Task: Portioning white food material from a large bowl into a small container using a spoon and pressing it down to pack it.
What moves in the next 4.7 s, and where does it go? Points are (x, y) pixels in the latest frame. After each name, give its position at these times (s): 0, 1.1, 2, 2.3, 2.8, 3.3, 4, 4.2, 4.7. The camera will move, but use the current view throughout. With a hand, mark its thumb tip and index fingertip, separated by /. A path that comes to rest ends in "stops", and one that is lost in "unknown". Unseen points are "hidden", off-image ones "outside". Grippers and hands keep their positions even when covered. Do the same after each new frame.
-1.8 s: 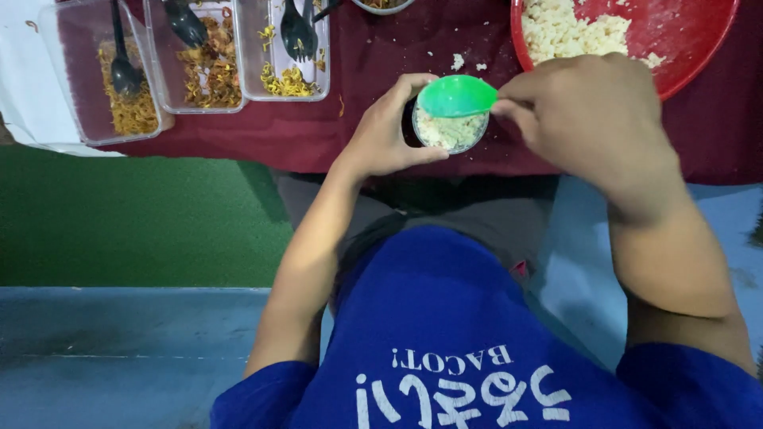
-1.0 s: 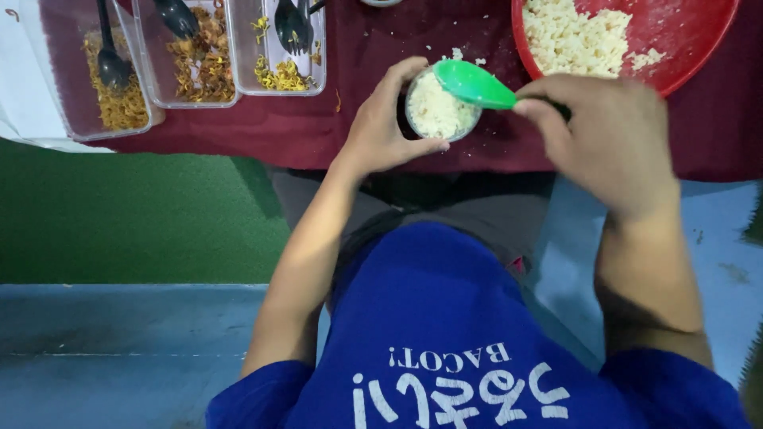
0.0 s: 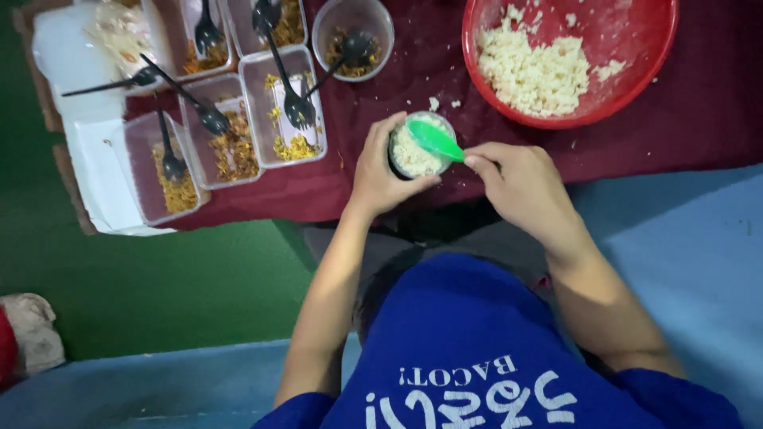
green plastic spoon: (441, 143) (440, 138) (434, 154) (434, 156) (445, 149) (437, 161) (448, 144) stops
small clear cup of white food: (422, 147) (430, 142) (430, 147) (429, 147) (434, 144) stops
right hand: (471, 155)/(460, 152) (474, 163)/(459, 150) (464, 180)/(454, 166) (466, 181)/(454, 167) (472, 179)/(462, 163) (471, 181)/(458, 168) (482, 167)/(467, 158) stops

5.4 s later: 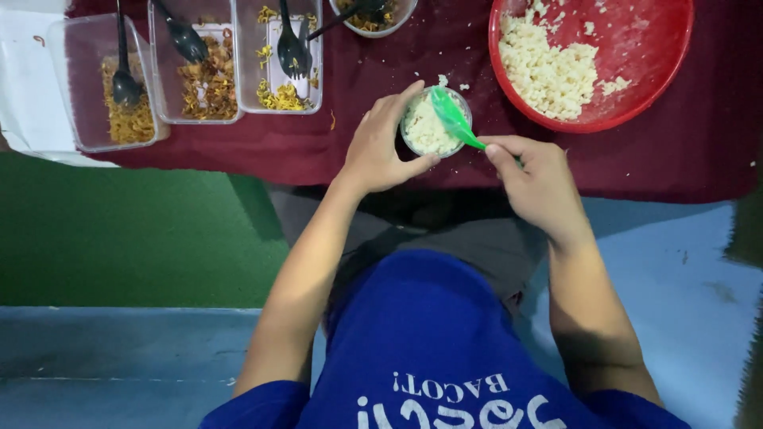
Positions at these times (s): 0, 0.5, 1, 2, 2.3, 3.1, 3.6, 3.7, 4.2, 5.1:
green plastic spoon: (457, 122) (458, 128) (452, 130) (447, 131) (448, 140) stops
left hand: (441, 165)/(420, 83) (441, 167)/(421, 90) (425, 163)/(416, 92) (430, 167)/(416, 98) (426, 167)/(417, 95) (433, 172)/(419, 90) stops
right hand: (494, 150)/(477, 140) (491, 155)/(477, 145) (490, 155)/(476, 146) (478, 158)/(467, 150) (480, 164)/(466, 155) (486, 172)/(472, 157) (480, 171)/(467, 160) stops

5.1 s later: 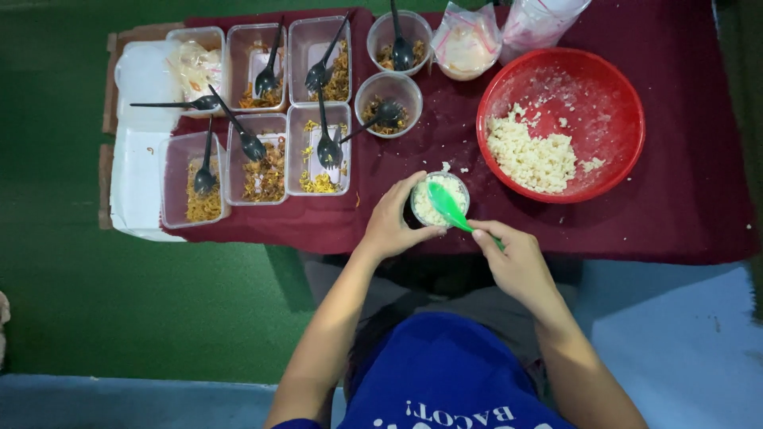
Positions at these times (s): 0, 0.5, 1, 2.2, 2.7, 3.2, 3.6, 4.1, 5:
green plastic spoon: (451, 209) (454, 205) (448, 205) (447, 211) (451, 197) (454, 206) (446, 210) (435, 218) (514, 237)
left hand: (444, 234)/(424, 172) (445, 232)/(424, 171) (445, 232)/(422, 170) (440, 228)/(419, 174) (444, 230)/(422, 172) (436, 232)/(420, 172) (446, 242)/(420, 175) (441, 238)/(416, 181) (438, 159)/(449, 160)
right hand: (479, 232)/(466, 223) (484, 228)/(470, 219) (474, 229)/(463, 220) (477, 229)/(466, 221) (480, 222)/(467, 218) (489, 222)/(475, 218) (474, 231)/(466, 223) (470, 235)/(459, 228) (540, 271)/(529, 257)

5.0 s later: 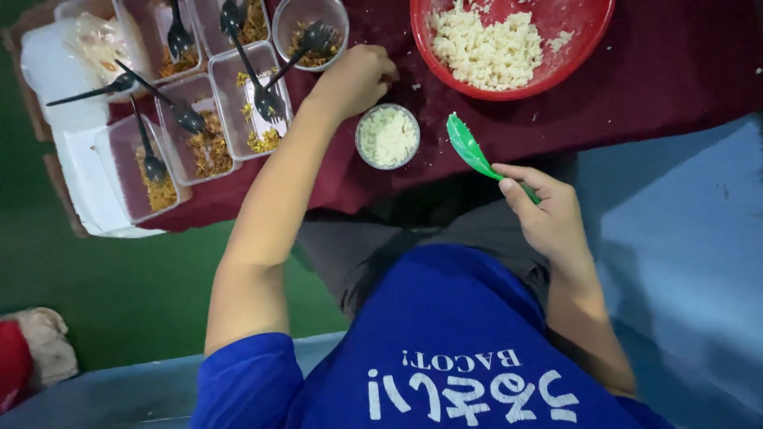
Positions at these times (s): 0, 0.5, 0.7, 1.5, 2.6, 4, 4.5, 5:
green plastic spoon: (472, 150) (459, 149) (462, 148) (471, 153) (473, 152) (382, 147) (389, 134) (394, 134)
left hand: (382, 80)/(396, 78) (382, 118)/(388, 113) (369, 88)/(372, 80) (383, 68)/(388, 70) (374, 126)/(380, 121) (399, 170)/(338, 113) (396, 173)/(338, 113) (396, 180)/(341, 115)
right hand: (504, 181)/(492, 168) (493, 179)/(481, 164) (494, 180)/(485, 164) (500, 184)/(492, 167) (499, 182)/(493, 167) (418, 165)/(409, 159) (420, 147)/(419, 147) (422, 143)/(424, 139)

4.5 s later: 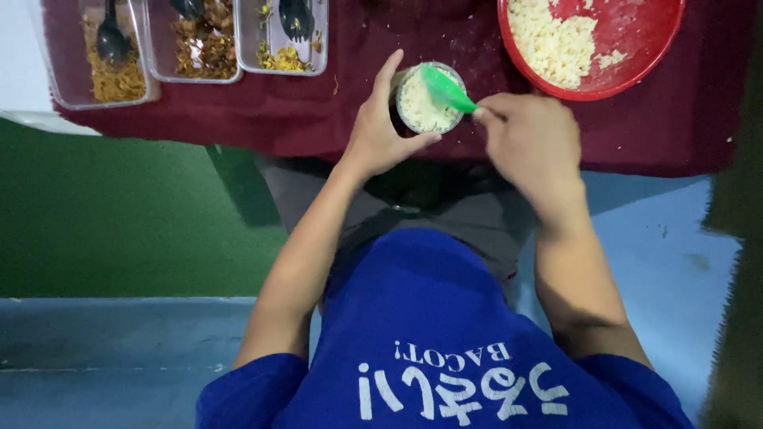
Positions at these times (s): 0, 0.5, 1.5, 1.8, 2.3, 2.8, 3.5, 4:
green plastic spoon: (449, 93) (454, 95) (451, 115) (453, 111) stops
left hand: (438, 138)/(399, 51) (437, 145)/(403, 54) (437, 148)/(414, 63) (437, 146)/(419, 70) (440, 141)/(422, 66) (440, 136)/(427, 70) (436, 141)/(425, 74) (438, 146)/(414, 63)
right hand: (481, 116)/(475, 116) (484, 113)/(482, 110) (477, 143)/(465, 131) (478, 143)/(467, 126) (482, 142)/(466, 127) (482, 145)/(467, 121) (474, 147)/(464, 126) (471, 146)/(462, 127)

